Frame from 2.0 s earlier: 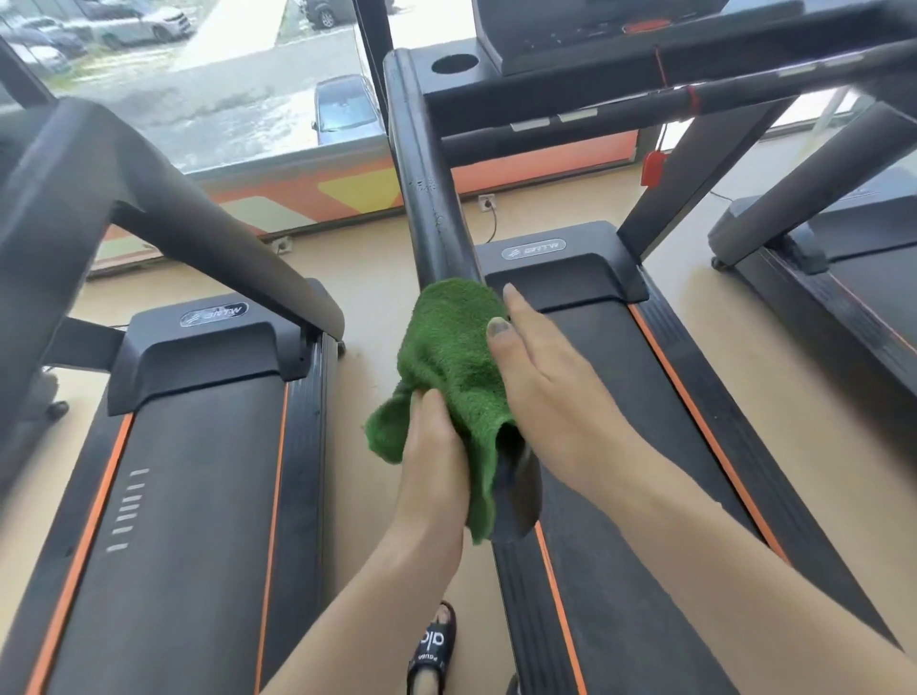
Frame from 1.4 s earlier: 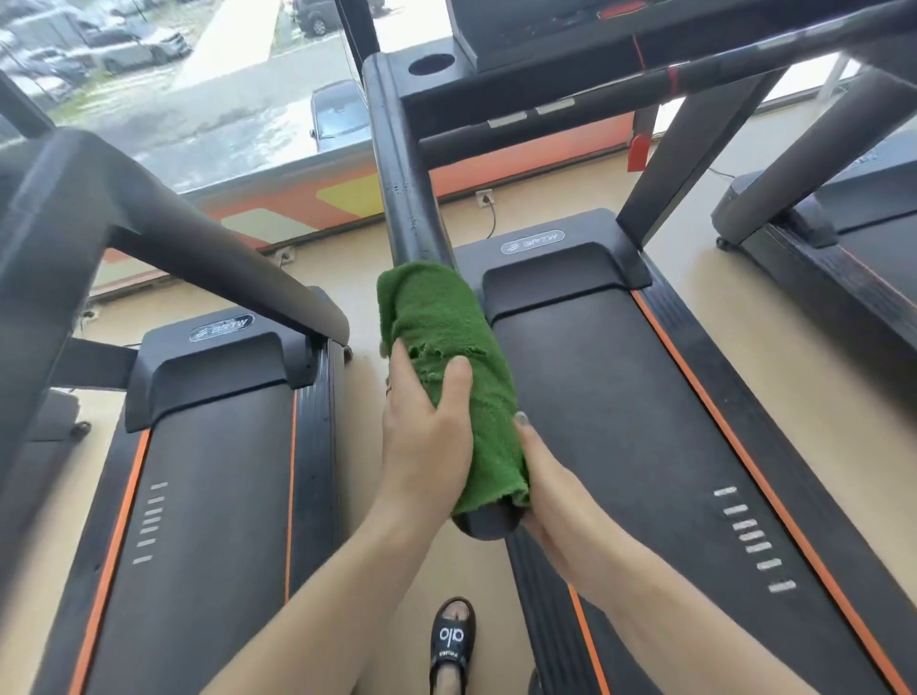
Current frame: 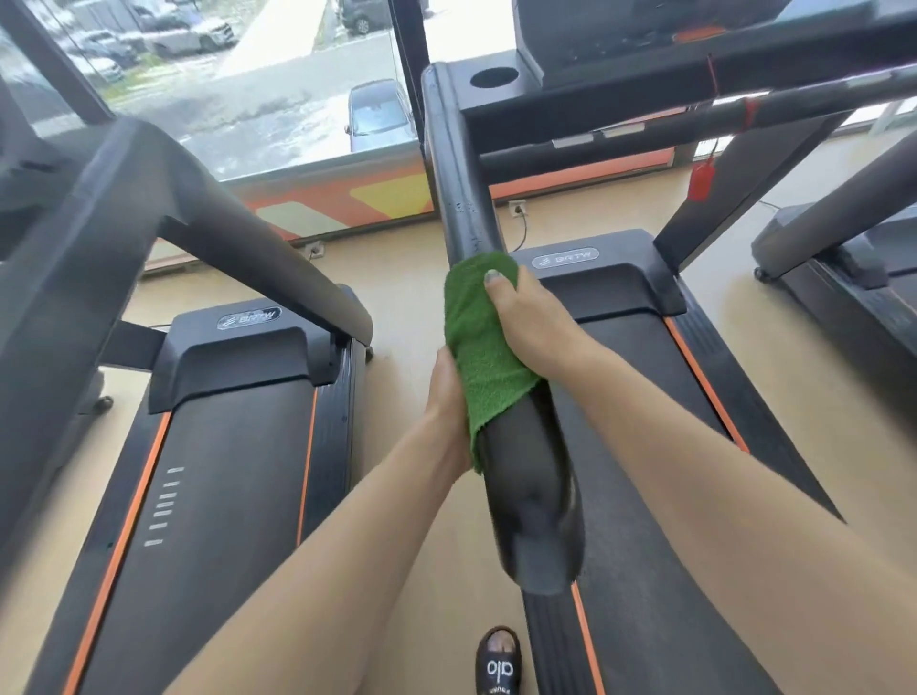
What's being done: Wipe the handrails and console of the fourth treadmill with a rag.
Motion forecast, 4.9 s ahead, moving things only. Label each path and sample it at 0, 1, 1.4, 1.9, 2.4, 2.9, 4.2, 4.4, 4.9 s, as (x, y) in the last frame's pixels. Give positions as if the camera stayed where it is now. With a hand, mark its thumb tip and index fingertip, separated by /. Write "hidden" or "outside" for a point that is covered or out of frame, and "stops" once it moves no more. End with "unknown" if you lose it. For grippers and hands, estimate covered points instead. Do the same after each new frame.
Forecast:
green rag: (484, 344) (481, 295) (475, 237) (476, 223) (473, 201) (463, 164) (478, 135) (468, 120) (470, 99)
left hand: (463, 336)/(509, 345) (458, 256)/(490, 272) (455, 180)/(451, 208) (477, 191)/(461, 221) (480, 179)/(439, 204) (445, 156)/(446, 183) (461, 120)/(425, 118) (448, 91)/(420, 89) (452, 79)/(427, 72)
right hand: (490, 272)/(491, 286) (502, 255)/(487, 263) (500, 227)/(483, 265) (493, 191)/(466, 214) (494, 206)/(471, 219) (483, 161)/(466, 153) (492, 74)/(491, 84) (493, 57)/(491, 61) (495, 65)/(489, 59)

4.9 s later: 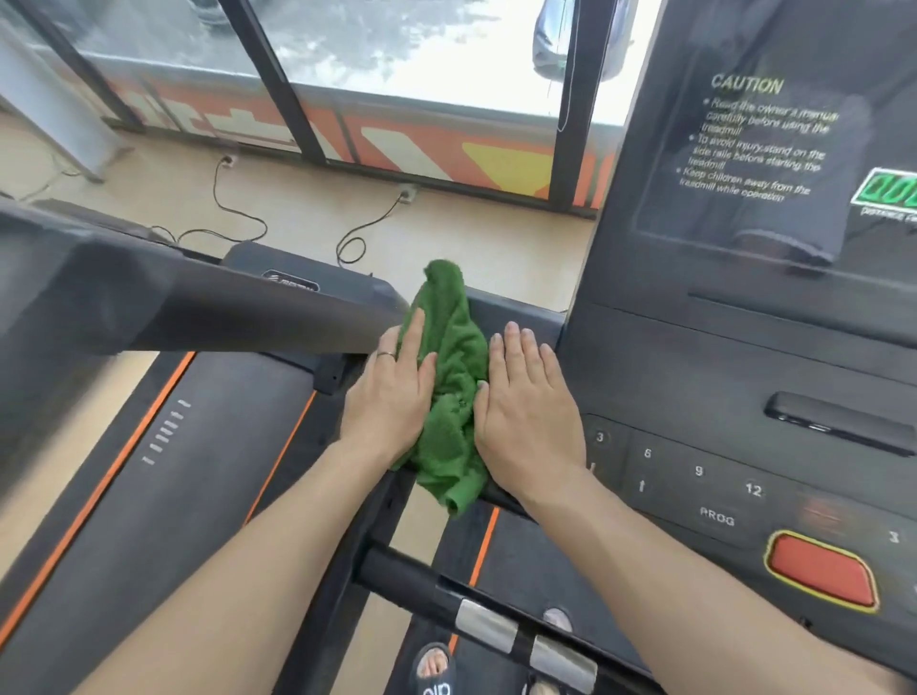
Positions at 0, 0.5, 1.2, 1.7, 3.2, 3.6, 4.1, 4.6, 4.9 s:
green rag: (447, 387) (464, 370) (435, 423) (438, 434) (466, 386) (475, 378) (475, 339) (513, 384) (447, 439)
left hand: (430, 355)/(414, 309) (461, 293)/(461, 281) (369, 360)/(374, 344) (362, 364)/(379, 357) (361, 368)/(382, 364) (360, 368)/(381, 358) (357, 369)/(379, 359) (354, 373)/(382, 369) (358, 370)/(386, 371)
right hand: (488, 379)/(505, 334) (495, 375)/(511, 341) (436, 410)/(457, 364) (441, 410)/(475, 391) (476, 292)/(488, 285) (454, 308)/(463, 302) (485, 346)/(482, 345) (536, 383)/(534, 389) (451, 445)/(452, 467)

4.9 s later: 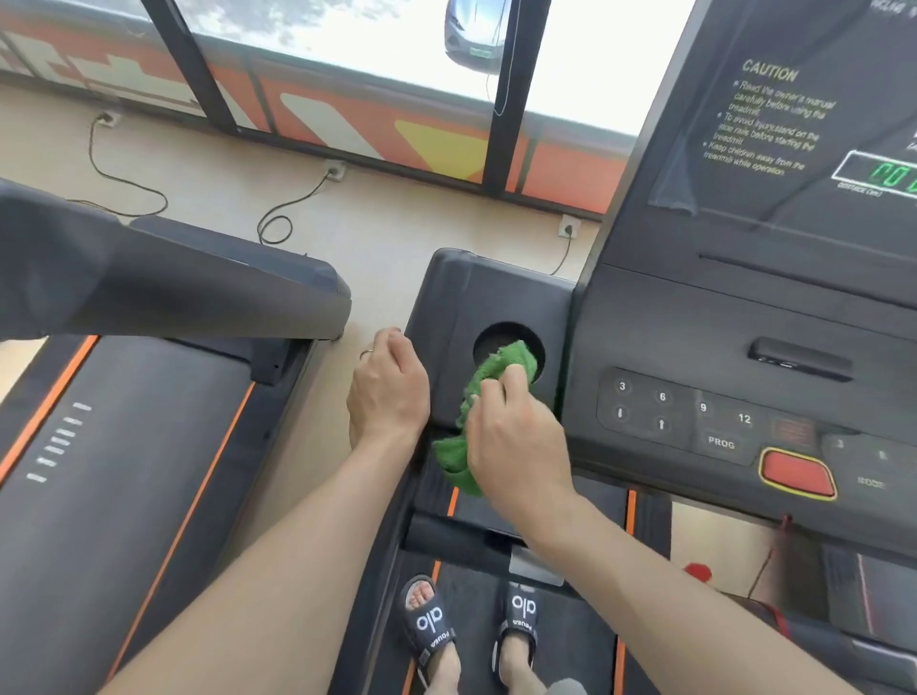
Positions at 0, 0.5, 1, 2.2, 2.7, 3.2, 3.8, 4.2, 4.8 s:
green rag: (484, 401) (557, 469) (481, 442) (458, 564) (455, 500) (508, 549) (498, 533) (674, 578) (735, 603)
left hand: (382, 340)/(403, 341) (367, 352)/(395, 348) (373, 347)/(398, 343) (373, 346)/(398, 344) (428, 493)/(438, 446) (497, 558)/(489, 522) (443, 559)/(458, 524) (593, 594)/(629, 581) (686, 616)/(702, 588)
right hand: (493, 405)/(488, 428) (572, 497)/(567, 471) (492, 450)/(487, 425) (418, 577)/(437, 555) (475, 542)/(455, 525) (623, 595)/(625, 580) (688, 621)/(684, 577) (737, 629)/(699, 575) (778, 637)/(779, 615)

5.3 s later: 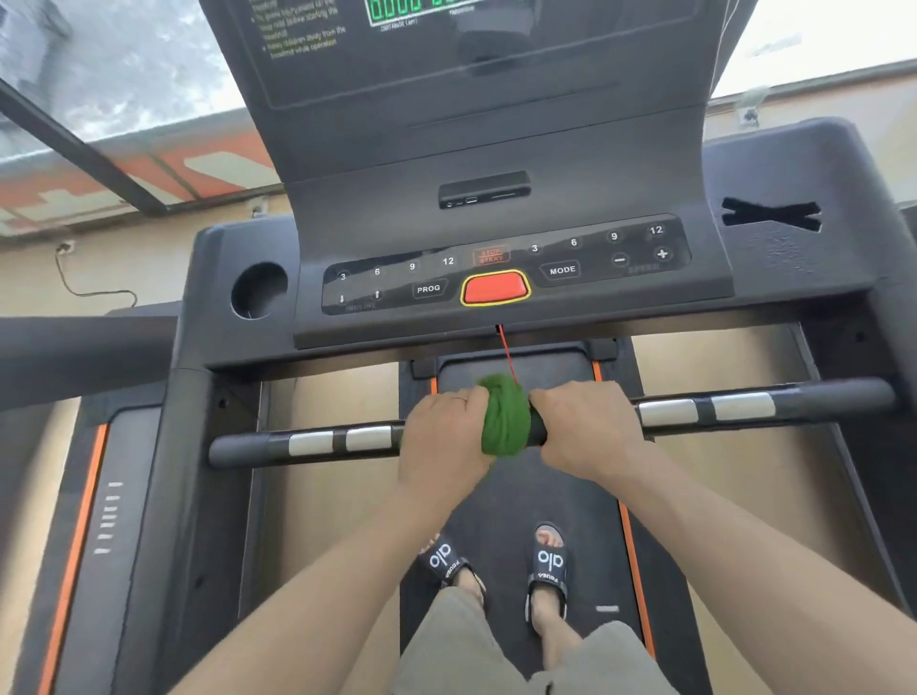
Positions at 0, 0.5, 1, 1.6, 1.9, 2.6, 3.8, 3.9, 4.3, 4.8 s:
green rag: (503, 414) (476, 461) (468, 399) (665, 430) (592, 418) (707, 442) (787, 362) (789, 356) (830, 446) (888, 288)
left hand: (482, 438)/(474, 417) (481, 472)/(482, 451) (458, 396)/(436, 389) (622, 430)/(624, 395) (571, 439)/(565, 404) (740, 451)/(728, 429) (814, 397)/(825, 385) (819, 399)/(818, 379) (844, 430)/(814, 408) (851, 249)/(905, 248)
right hand: (548, 429)/(542, 416) (549, 434)/(547, 418) (637, 446)/(615, 389) (706, 428)/(672, 372) (794, 411)/(780, 394) (891, 425)/(885, 303) outside/(891, 287) outside/(894, 284) outside/(890, 285) outside

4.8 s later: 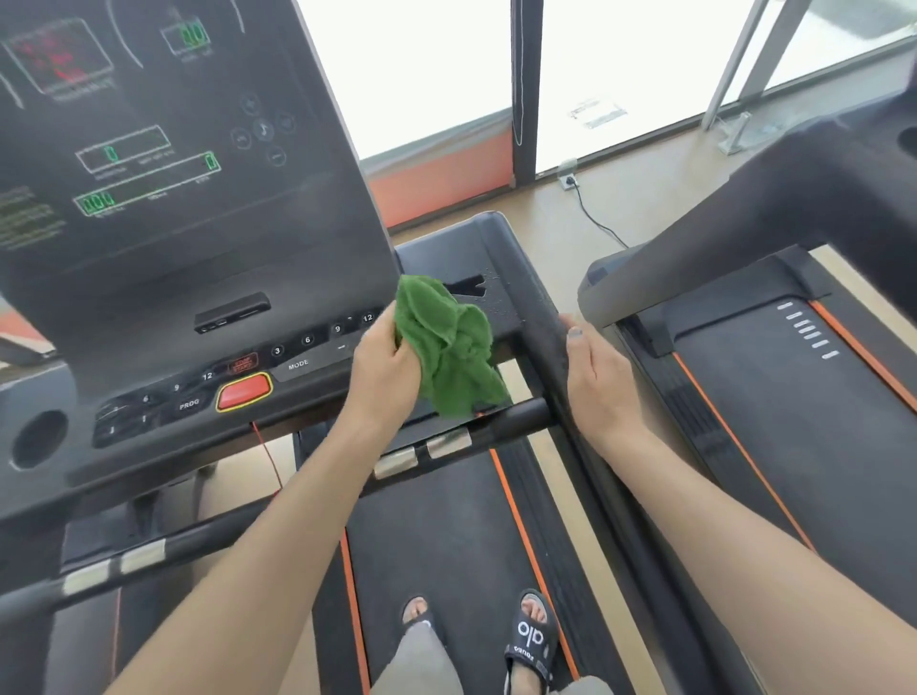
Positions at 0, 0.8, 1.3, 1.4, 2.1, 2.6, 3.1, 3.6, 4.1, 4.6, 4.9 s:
green rag: (449, 344) (466, 221) (495, 294) (490, 288) (474, 245) (490, 285) (456, 268) (495, 293) (513, 326) (510, 345) (527, 369)
left hand: (420, 322)/(441, 318) (484, 218)/(471, 218) (490, 350)/(487, 307) (461, 317)/(452, 284) (478, 269)/(449, 236) (420, 293)/(414, 263) (380, 261)/(397, 230) (434, 264)/(422, 236) (445, 267)/(426, 240) stops
right hand: (578, 332)/(560, 316) (528, 269)/(535, 255) (545, 274)/(538, 300) (543, 272)/(539, 288) (545, 254)/(553, 232) (487, 291)/(495, 269) (406, 249)/(399, 238) (492, 251)/(490, 235) (523, 307)/(524, 279) (526, 374)/(516, 357) (513, 386)/(550, 397)

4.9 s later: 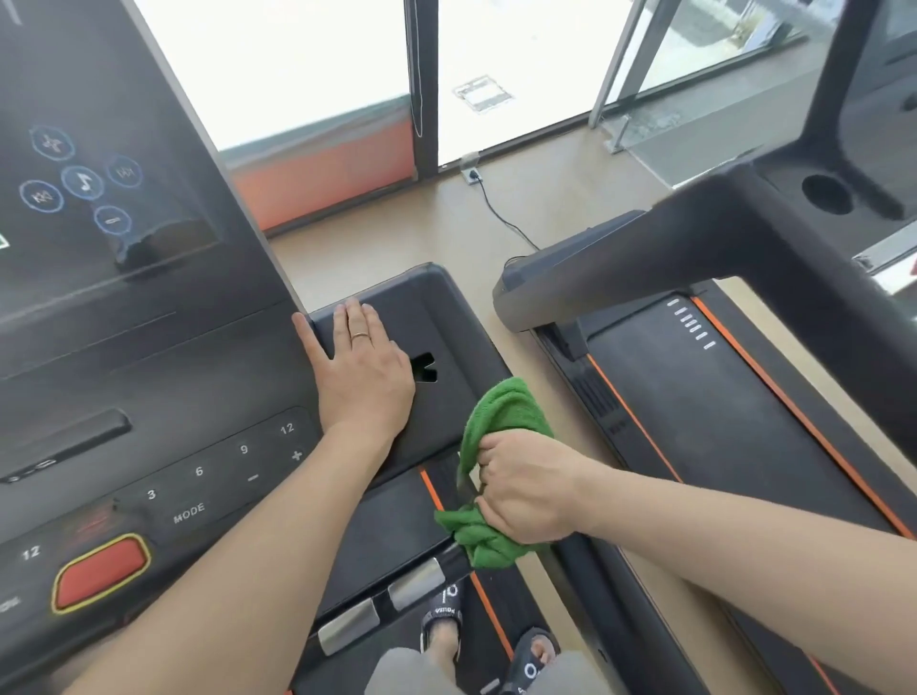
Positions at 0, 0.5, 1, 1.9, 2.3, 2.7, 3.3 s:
green rag: (499, 466) (572, 542) (545, 494) (405, 388) (481, 389) (623, 627) outside
left hand: (384, 344)/(357, 309) (486, 471)/(480, 451) (493, 509)/(476, 527) (484, 512)/(470, 542) (483, 505)/(474, 538) (474, 514)/(473, 542) (476, 507)/(470, 533)
right hand: (484, 490)/(528, 499) (592, 566)/(581, 503) (579, 473)/(553, 476) (380, 424)/(360, 381) (495, 362)/(491, 335) (635, 541)/(606, 539) outside

